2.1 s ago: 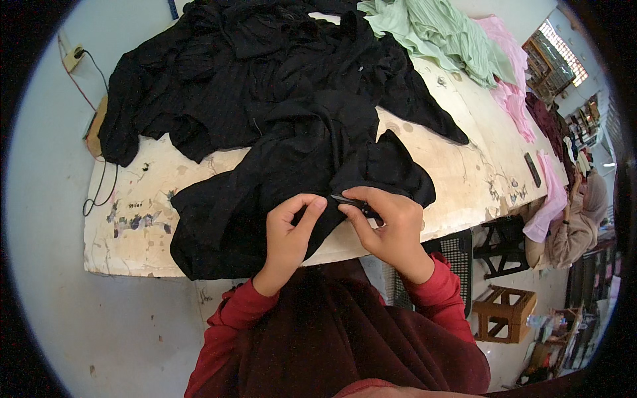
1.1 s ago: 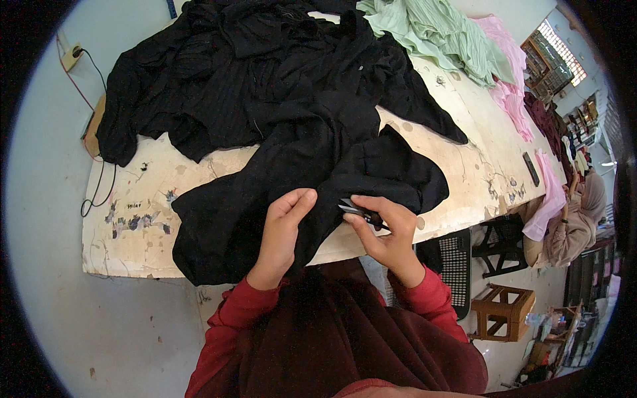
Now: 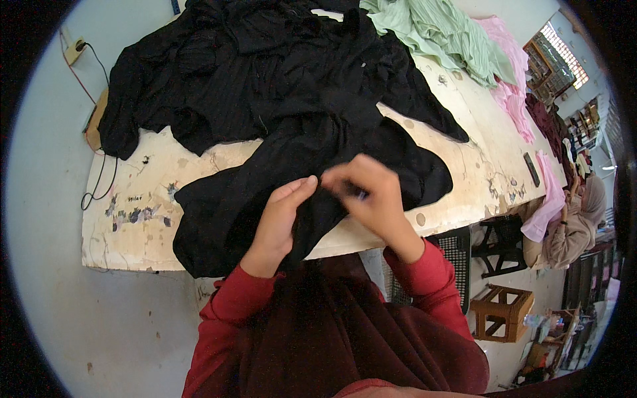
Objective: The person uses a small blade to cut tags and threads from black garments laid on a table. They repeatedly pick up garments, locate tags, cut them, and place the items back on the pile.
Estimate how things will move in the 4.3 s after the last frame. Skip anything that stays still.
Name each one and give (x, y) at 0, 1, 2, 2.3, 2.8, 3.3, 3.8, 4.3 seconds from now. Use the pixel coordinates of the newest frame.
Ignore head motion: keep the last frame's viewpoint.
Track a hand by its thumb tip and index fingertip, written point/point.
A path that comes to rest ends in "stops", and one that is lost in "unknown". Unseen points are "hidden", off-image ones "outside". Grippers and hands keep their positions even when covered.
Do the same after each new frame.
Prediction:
black buttoned garment: (309, 167) (365, 117) (331, 170) (329, 165) (327, 172) (316, 173) (308, 170) (306, 172)
small thread snips: (350, 190) (570, 122) (363, 197) (337, 191) (356, 232) (386, 171) (376, 138) (366, 140)
left hand: (312, 179)/(326, 180) (134, 185)/(117, 157) (242, 178)/(252, 187) (218, 173)/(208, 165) (312, 220)/(319, 213) (134, 322)/(124, 315) (200, 245)/(191, 232) (199, 254)/(191, 246)
right hand: (333, 189)/(326, 171) (567, 87)/(563, 80) (337, 199)/(335, 182) (331, 199)/(325, 181) (312, 241)/(313, 227) (362, 173)/(364, 155) (351, 136)/(351, 128) (345, 136)/(343, 129)

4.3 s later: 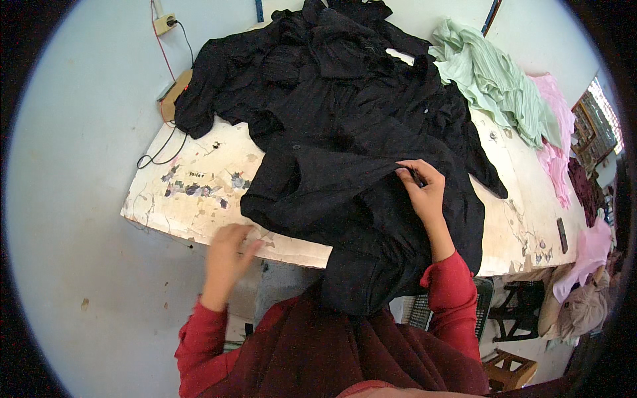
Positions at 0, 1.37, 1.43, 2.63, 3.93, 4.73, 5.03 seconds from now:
black buttoned garment: (360, 194) (368, 216) (369, 217) (363, 200) (355, 190) (357, 204) (359, 194)
small thread snips: (417, 177) (398, 236) (401, 234) (357, 226) (341, 219) (444, 165) (371, 228)
left hand: (243, 241)/(237, 232) (292, 218)/(287, 206) (310, 230)/(307, 214) (331, 232)/(332, 206) (331, 231)/(329, 202) (331, 234)/(327, 202) (316, 220)/(326, 206)
right hand: (400, 171)/(400, 164) (391, 233)/(389, 222) (393, 230)/(390, 217) (351, 230)/(352, 217) (335, 224)/(332, 210) (417, 155)/(420, 152) (354, 234)/(357, 209)

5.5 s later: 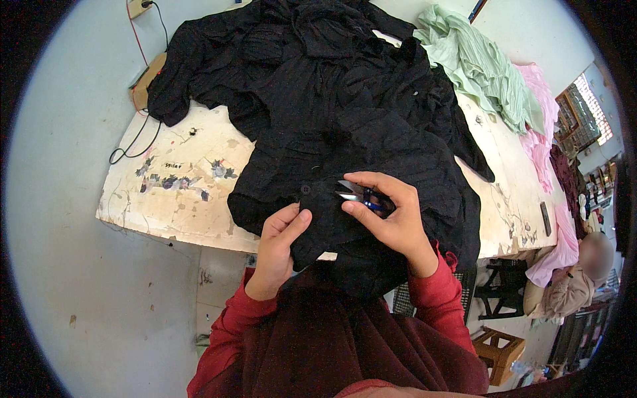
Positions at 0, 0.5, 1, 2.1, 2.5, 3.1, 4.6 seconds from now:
black buttoned garment: (353, 169) (355, 176) (355, 177) (355, 180) (355, 179) (352, 180) (354, 191)
small thread snips: (365, 197) (347, 205) (350, 206) (351, 204) (363, 205) (374, 204) (369, 231)
right hand: (346, 209)/(349, 180) (336, 211)/(340, 195) (336, 212)/(340, 196) (341, 210)/(345, 197) (347, 212)/(349, 193) (352, 218)/(356, 194) (356, 236)/(357, 216)

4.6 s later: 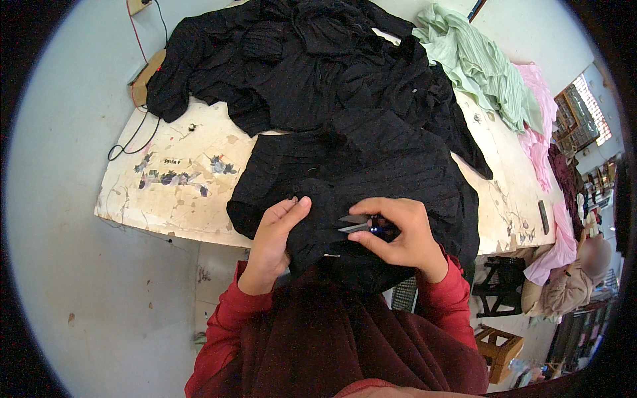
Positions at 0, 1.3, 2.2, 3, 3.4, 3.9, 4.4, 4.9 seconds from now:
black buttoned garment: (353, 186) (351, 172) (351, 195) (378, 182) (379, 186) (378, 184) (377, 186) (380, 190)
small thread snips: (368, 226) (341, 202) (371, 165) (425, 133) (399, 122) (390, 120) (381, 122) (382, 142)
left hand: (304, 199)/(316, 201) (316, 217)/(311, 199) (313, 217)/(313, 202) (334, 92)/(340, 82) (336, 120)/(341, 108) (337, 129)/(341, 125) (336, 132)/(338, 127) (339, 136)/(341, 122)
right hand: (355, 231)/(356, 211) (337, 209)/(338, 193) (354, 186)/(336, 154) (427, 127)/(421, 104) (374, 127)/(372, 99) (372, 130)/(375, 101) (380, 128)/(380, 112) (363, 148)/(364, 121)

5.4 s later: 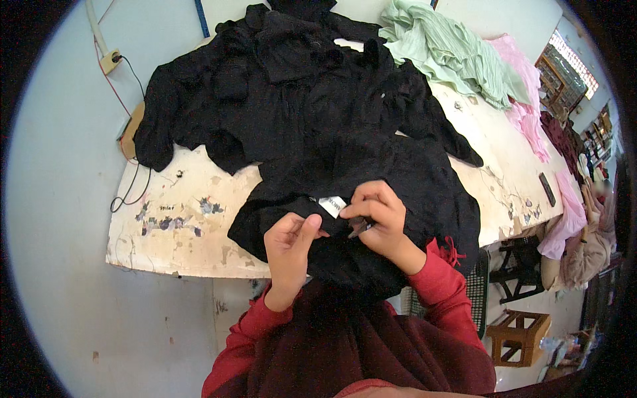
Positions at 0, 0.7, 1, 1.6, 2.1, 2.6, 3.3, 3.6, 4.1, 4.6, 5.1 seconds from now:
black buttoned garment: (358, 179) (358, 194) (354, 195) (346, 198) (348, 204) (349, 204) (348, 204) (343, 200) (334, 197) (337, 202) (335, 206)
small thread snips: (360, 227) (372, 225) (360, 226) (350, 215) (364, 236) (358, 233) (342, 235) (360, 248) (349, 218) stops
left hand: (311, 219)/(317, 223) (326, 239)/(326, 234) (315, 229)/(317, 225) (313, 246)/(308, 239) (326, 247)/(320, 227) (327, 248)/(320, 223) (326, 246)/(321, 226) (324, 244)/(326, 232) (309, 232)/(317, 238) (317, 244)/(299, 218) (328, 248)/(291, 225)
right hand: (349, 215)/(344, 208) (341, 234)/(345, 218) (331, 233)/(339, 228) (327, 216)/(327, 223) (354, 245)/(356, 222) (354, 237)/(357, 227) (356, 243)/(354, 231) (341, 251)/(333, 226) (321, 229)/(332, 226) (327, 221)/(330, 231) (327, 228)/(328, 234)

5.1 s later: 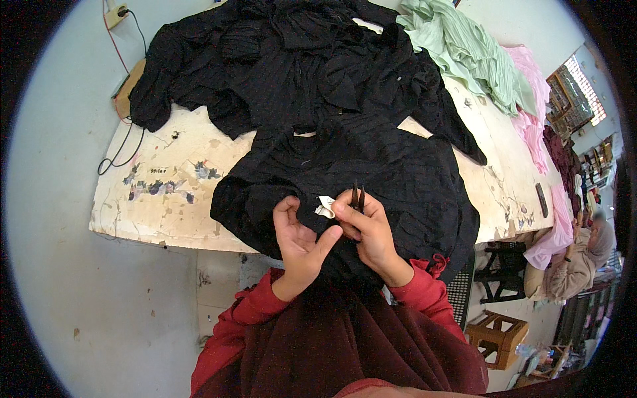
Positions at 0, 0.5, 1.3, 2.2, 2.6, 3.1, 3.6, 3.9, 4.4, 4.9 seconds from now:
black buttoned garment: (346, 182) (346, 183) (340, 182) (345, 182) (337, 183) (336, 184) (333, 181) (333, 172) (343, 199) (346, 181)
small thread snips: (358, 200) (359, 200) (353, 206) (352, 214) (354, 227) (370, 221) (367, 208) (338, 195) (370, 179) (357, 199)
left hand: (335, 226)/(297, 197) (331, 228)/(296, 204) (325, 217)/(305, 202) (326, 226)/(306, 206) (295, 216)/(296, 205) (302, 221)/(301, 205) (311, 225)/(309, 221) (304, 231)/(294, 222) (309, 200)/(302, 202) (317, 204)/(311, 209)
right hand: (336, 204)/(335, 211) (337, 202)/(336, 209) (334, 208)/(345, 188) (344, 225)/(343, 206) (338, 224)/(326, 206) (343, 212)/(335, 201) (341, 210)/(334, 196) (319, 204)/(315, 191) (348, 197)/(349, 158) (342, 206)/(347, 184)

